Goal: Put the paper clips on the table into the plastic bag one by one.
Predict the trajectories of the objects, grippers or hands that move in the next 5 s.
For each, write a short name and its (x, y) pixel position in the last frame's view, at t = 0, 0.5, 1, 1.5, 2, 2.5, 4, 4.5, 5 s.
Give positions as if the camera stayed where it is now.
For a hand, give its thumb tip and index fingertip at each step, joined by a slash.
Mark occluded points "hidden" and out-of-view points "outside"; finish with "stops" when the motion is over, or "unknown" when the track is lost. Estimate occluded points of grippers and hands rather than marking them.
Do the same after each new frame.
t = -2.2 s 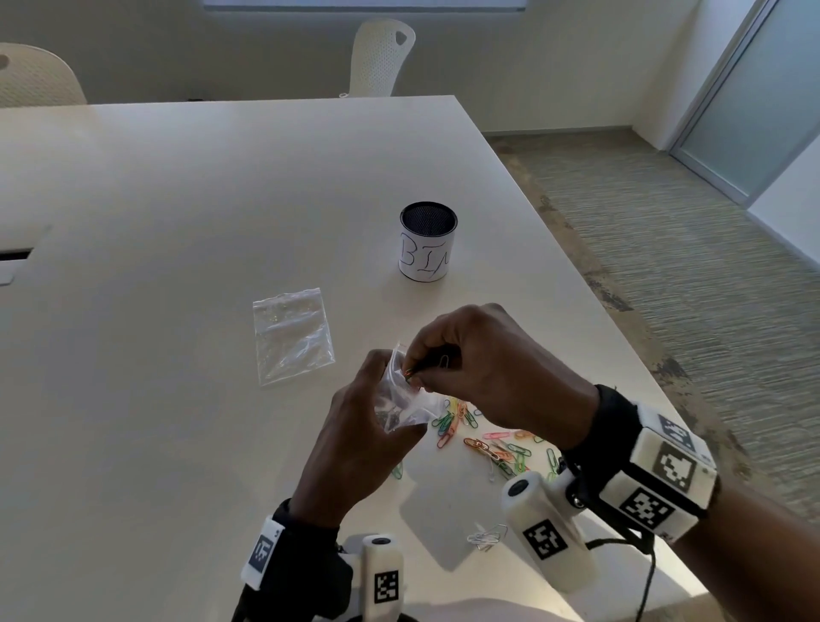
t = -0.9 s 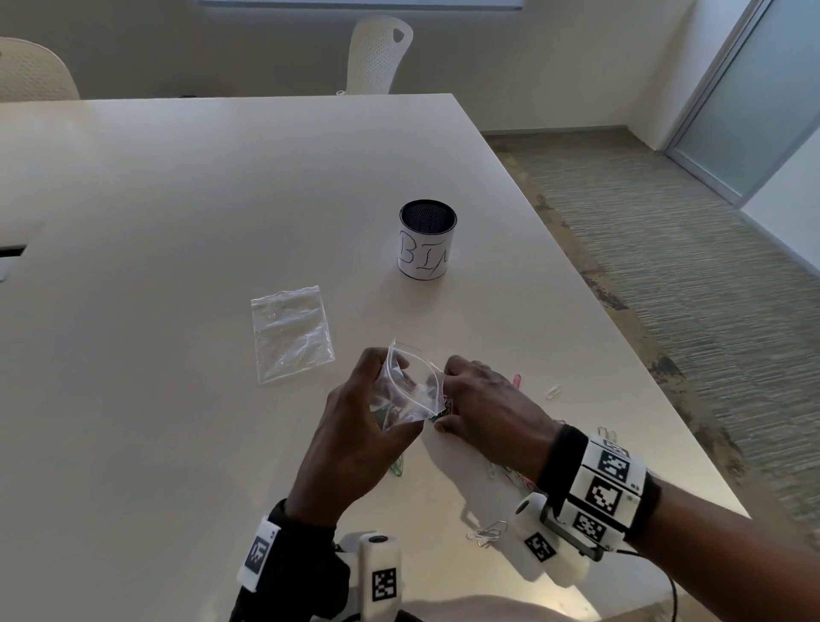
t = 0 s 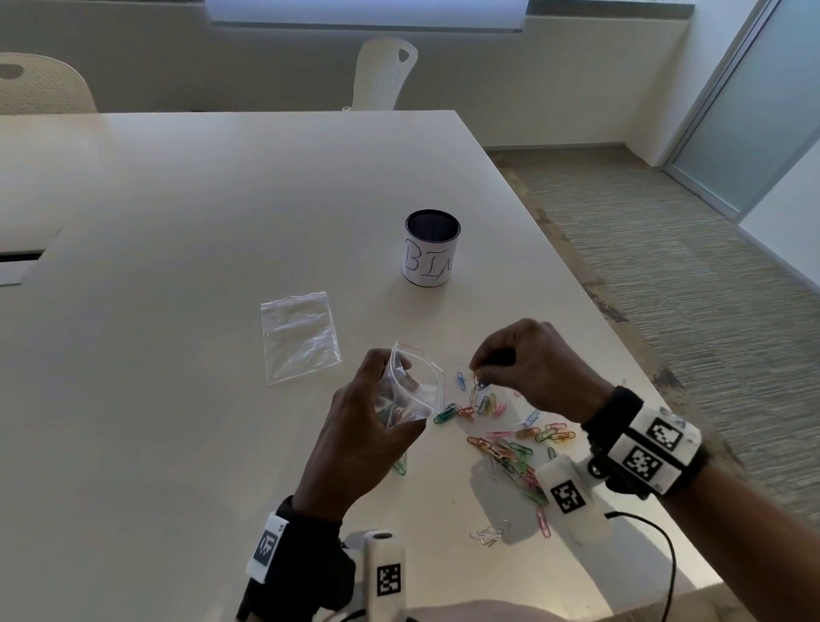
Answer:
right hand: (479, 374)/(475, 368) (414, 374)/(410, 373) (464, 340)/(459, 335) (490, 464)/(487, 378) (454, 422)/(450, 401) (479, 391)/(475, 387) (431, 418)/(440, 393) (465, 401)/(462, 412) (427, 366)/(423, 356)

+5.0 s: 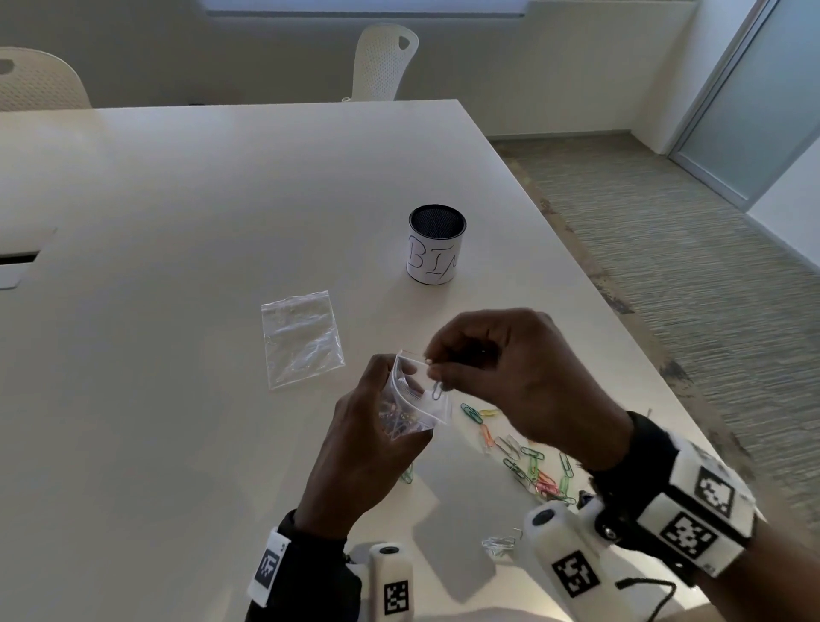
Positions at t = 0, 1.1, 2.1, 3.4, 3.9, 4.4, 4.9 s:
bunch of colored paper clips: (528, 464) (526, 454) (508, 449) (487, 436) (508, 441) stops
right hand: (434, 374)/(430, 364) (523, 484)/(529, 434) (483, 380)/(482, 370) (516, 483)/(505, 465) (593, 487)/(614, 434) (555, 393)/(558, 379) (528, 382)/(514, 371)

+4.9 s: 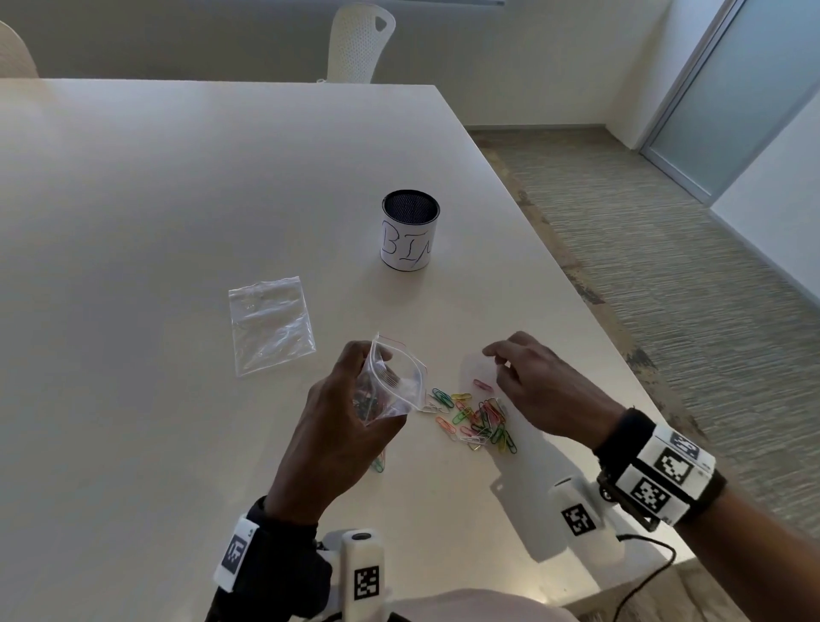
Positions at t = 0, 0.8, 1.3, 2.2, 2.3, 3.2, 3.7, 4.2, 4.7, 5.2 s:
clear zip bag with paper clips: (389, 383) (388, 382) (389, 381) (379, 386) (379, 385) (386, 381) (385, 383) (386, 384) (377, 388) (372, 393)
bunch of colored paper clips: (477, 421) (452, 412) (488, 412) (391, 370) (388, 370) hidden hidden hidden hidden hidden
right hand: (498, 366)/(485, 355) (469, 407)/(457, 410) (485, 386)/(483, 383) (394, 372)/(384, 366) (399, 362)/(385, 356) (460, 420)/(458, 394) (453, 409)/(448, 413) (478, 382)/(471, 375) (391, 372)/(382, 367) (378, 372)/(373, 381)

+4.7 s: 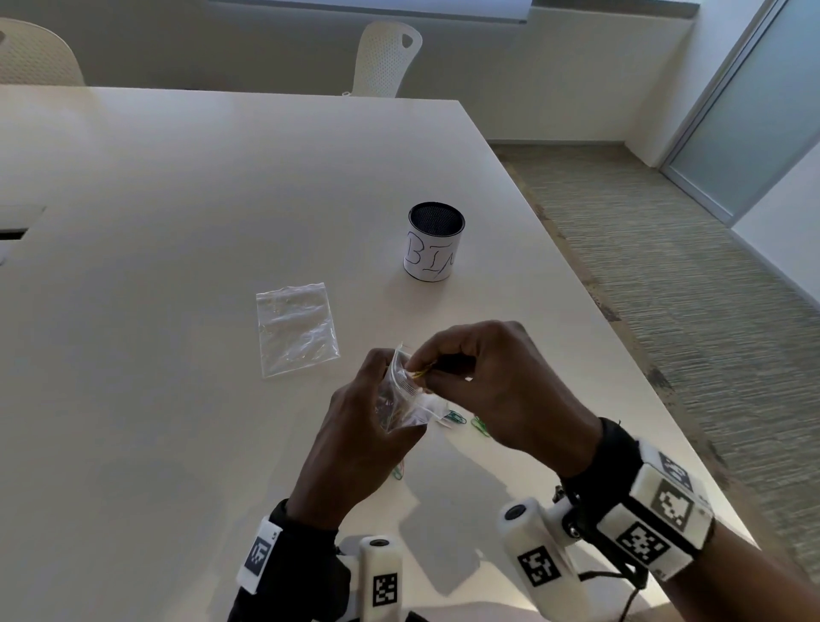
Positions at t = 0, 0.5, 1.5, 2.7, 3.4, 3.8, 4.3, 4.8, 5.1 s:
right hand: (420, 381)/(411, 376) (407, 380)/(402, 389) (475, 410)/(470, 376) (492, 383)/(491, 380) (433, 432)/(442, 411) (437, 419)/(449, 415) (439, 429)/(438, 430) (459, 357)/(456, 352) (421, 364)/(413, 351)

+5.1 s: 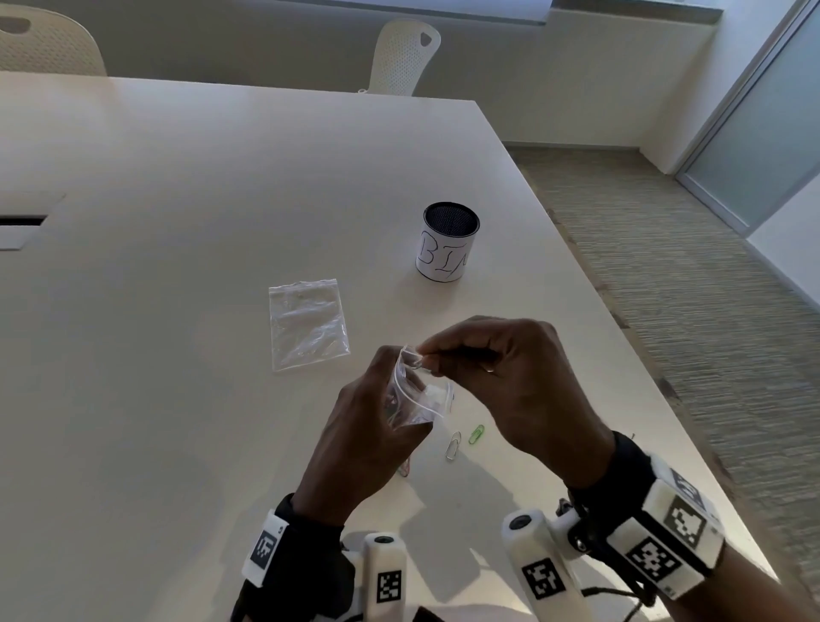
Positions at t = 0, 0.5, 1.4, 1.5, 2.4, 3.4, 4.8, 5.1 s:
green paper clip: (475, 435) (475, 435) (475, 435) (475, 435) (475, 435) (466, 450) (477, 436) (477, 436)
pink paper clip: (496, 411) (496, 411) (496, 411) (496, 411) (496, 411) (477, 427) (477, 382) hidden
silver paper clip: (452, 446) (452, 446) (457, 445) (455, 435) (472, 378) hidden hidden hidden
right hand: (434, 364)/(427, 351) (453, 362)/(443, 351) (445, 467)/(457, 418) (447, 448)/(446, 429) (481, 386)/(472, 383) (458, 454)/(462, 434) (485, 369)/(476, 367) (458, 344)/(451, 336)

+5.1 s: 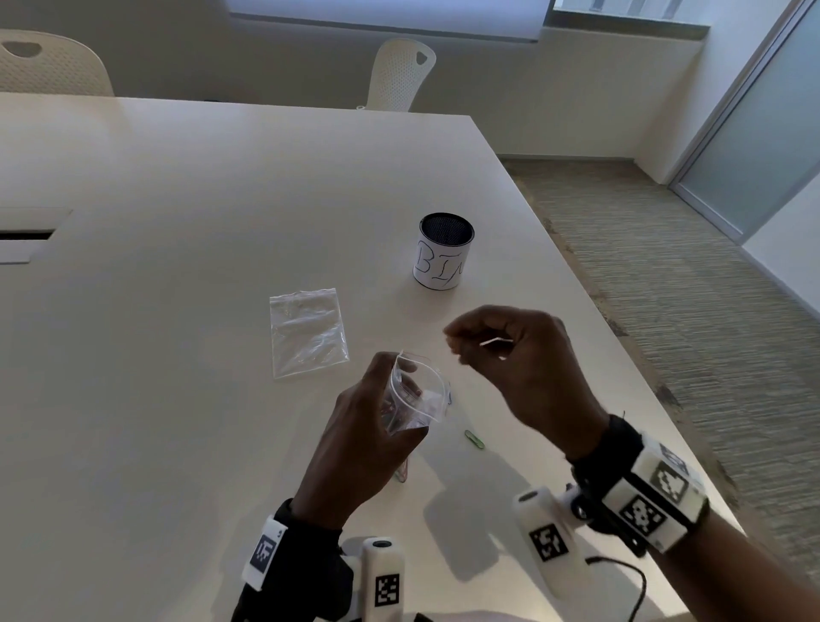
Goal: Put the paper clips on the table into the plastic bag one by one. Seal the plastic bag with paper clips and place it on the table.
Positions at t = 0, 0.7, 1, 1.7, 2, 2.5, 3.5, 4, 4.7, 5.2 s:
clear zip bag with paper clips: (416, 396) (414, 395) (413, 395) (415, 393) (416, 391) (410, 396) (428, 374) (429, 374) (430, 403) (432, 406)
blue paper clip: (448, 400) (432, 379) (422, 366) hidden hidden hidden hidden hidden hidden hidden
left hand: (429, 419)/(418, 373) (434, 417)/(416, 371) (430, 418)/(417, 372) (427, 421)/(416, 371) (429, 417)/(416, 370) (432, 417)/(415, 367) (390, 352)/(382, 342) (397, 349)/(396, 354) (425, 379)/(427, 370) (425, 375)/(429, 376)
right hand: (454, 348)/(447, 341) (452, 375)/(454, 382) (437, 362)/(433, 358) (477, 440)/(472, 433) (479, 381)/(477, 379) (418, 425)/(422, 402) (472, 356)/(469, 358) (476, 362)/(484, 342) (455, 374)/(456, 368) (455, 372)/(459, 376)

